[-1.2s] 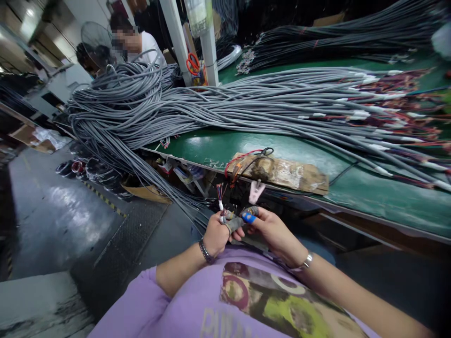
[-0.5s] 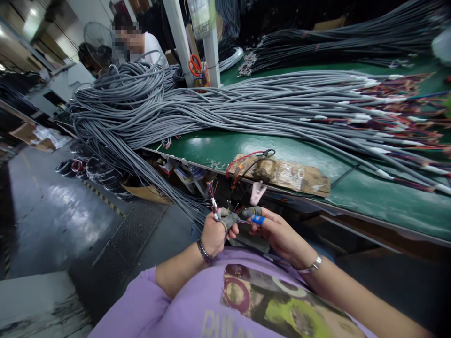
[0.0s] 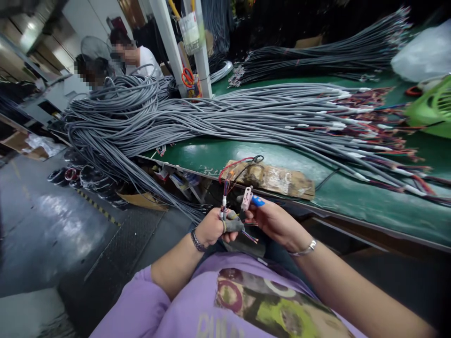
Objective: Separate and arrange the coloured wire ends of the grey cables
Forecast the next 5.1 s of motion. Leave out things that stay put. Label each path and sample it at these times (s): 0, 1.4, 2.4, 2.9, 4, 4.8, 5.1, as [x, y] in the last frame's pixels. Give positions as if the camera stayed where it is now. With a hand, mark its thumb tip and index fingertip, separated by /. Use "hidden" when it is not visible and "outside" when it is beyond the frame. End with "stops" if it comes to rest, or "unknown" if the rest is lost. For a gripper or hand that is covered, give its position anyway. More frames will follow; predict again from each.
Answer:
right hand: [252, 198]/[245, 205] [253, 192]/[245, 200] [256, 185]/[242, 193] [253, 192]/[246, 198] [255, 188]/[242, 194] [253, 190]/[247, 197] [253, 190]/[246, 197]

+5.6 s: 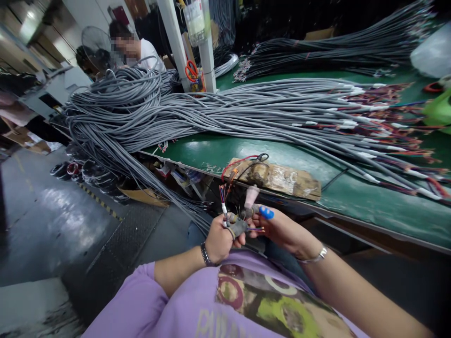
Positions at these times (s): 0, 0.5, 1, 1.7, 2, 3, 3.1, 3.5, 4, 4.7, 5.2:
left hand: [248, 219]/[241, 232] [250, 223]/[242, 236] [242, 218]/[237, 228] [253, 216]/[243, 227] [248, 219]/[242, 231] [248, 213]/[244, 226] [249, 214]/[244, 229] [241, 213]/[238, 225] [245, 211]/[241, 222] stops
right hand: [257, 208]/[248, 216] [242, 219]/[246, 223] [262, 196]/[251, 207] [258, 188]/[246, 195] stops

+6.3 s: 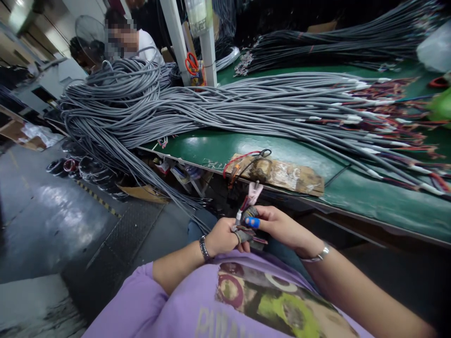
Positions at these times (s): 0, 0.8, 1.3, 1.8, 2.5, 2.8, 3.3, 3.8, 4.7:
grey cable with coloured wire ends: [237, 224] [233, 220] [222, 216] [224, 216] [224, 213] [229, 208] [234, 209] [230, 214] [232, 213]
left hand: [260, 232]/[248, 242] [251, 223]/[247, 236] [237, 211]/[237, 221] [239, 213]/[239, 226] [240, 212]/[241, 225] [248, 212]/[247, 225] [252, 212]/[250, 225] [247, 215]/[247, 227] [249, 211]/[250, 225]
right hand: [247, 220]/[247, 224] [241, 213]/[247, 220] [245, 213]/[248, 217] [238, 210]/[241, 217] [261, 192]/[252, 200] [259, 188]/[258, 200] [262, 183]/[249, 192] [258, 187]/[252, 194] [265, 182]/[250, 191]

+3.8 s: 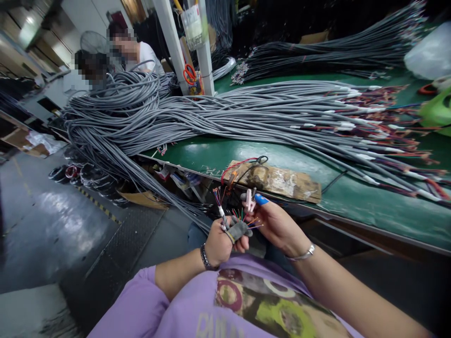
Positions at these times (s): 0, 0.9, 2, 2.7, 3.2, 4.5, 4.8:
left hand: [245, 222]/[245, 235] [247, 218]/[249, 232] [244, 216]/[244, 229] [252, 229]/[248, 240] [239, 218]/[239, 231] [240, 219]/[239, 234] [236, 218]/[238, 226]
right hand: [255, 194]/[250, 201] [262, 189]/[248, 198] [259, 190]/[248, 196] [243, 222]/[244, 228] [248, 219]/[247, 222] [238, 217]/[239, 221] [261, 198]/[256, 208]

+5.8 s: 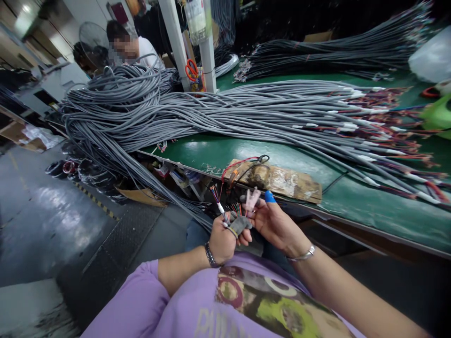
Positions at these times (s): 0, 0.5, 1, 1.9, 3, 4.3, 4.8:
left hand: [246, 215]/[246, 228] [254, 228]/[250, 237] [239, 217]/[239, 231] [244, 212]/[245, 223] [241, 216]/[243, 226] [243, 210]/[245, 222] [242, 210]/[245, 222]
right hand: [265, 191]/[248, 206] [244, 220]/[247, 226] [241, 215]/[250, 225] [260, 192]/[248, 197] [258, 189]/[248, 194] unknown

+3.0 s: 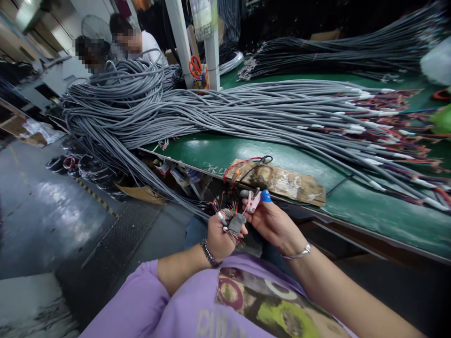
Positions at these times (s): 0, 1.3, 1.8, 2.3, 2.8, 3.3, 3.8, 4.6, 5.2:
grey cable with coloured wire ends: [227, 219] [225, 213] [225, 213] [225, 212] [227, 216] [224, 220] [222, 232] [224, 241] [222, 230]
left hand: [242, 217]/[244, 227] [245, 211]/[246, 223] [243, 211]/[246, 223] [245, 210]/[246, 224] [246, 214]/[247, 227] [238, 215]/[245, 227] [229, 219]/[232, 234] [240, 242]/[238, 249] [244, 234]/[237, 241]

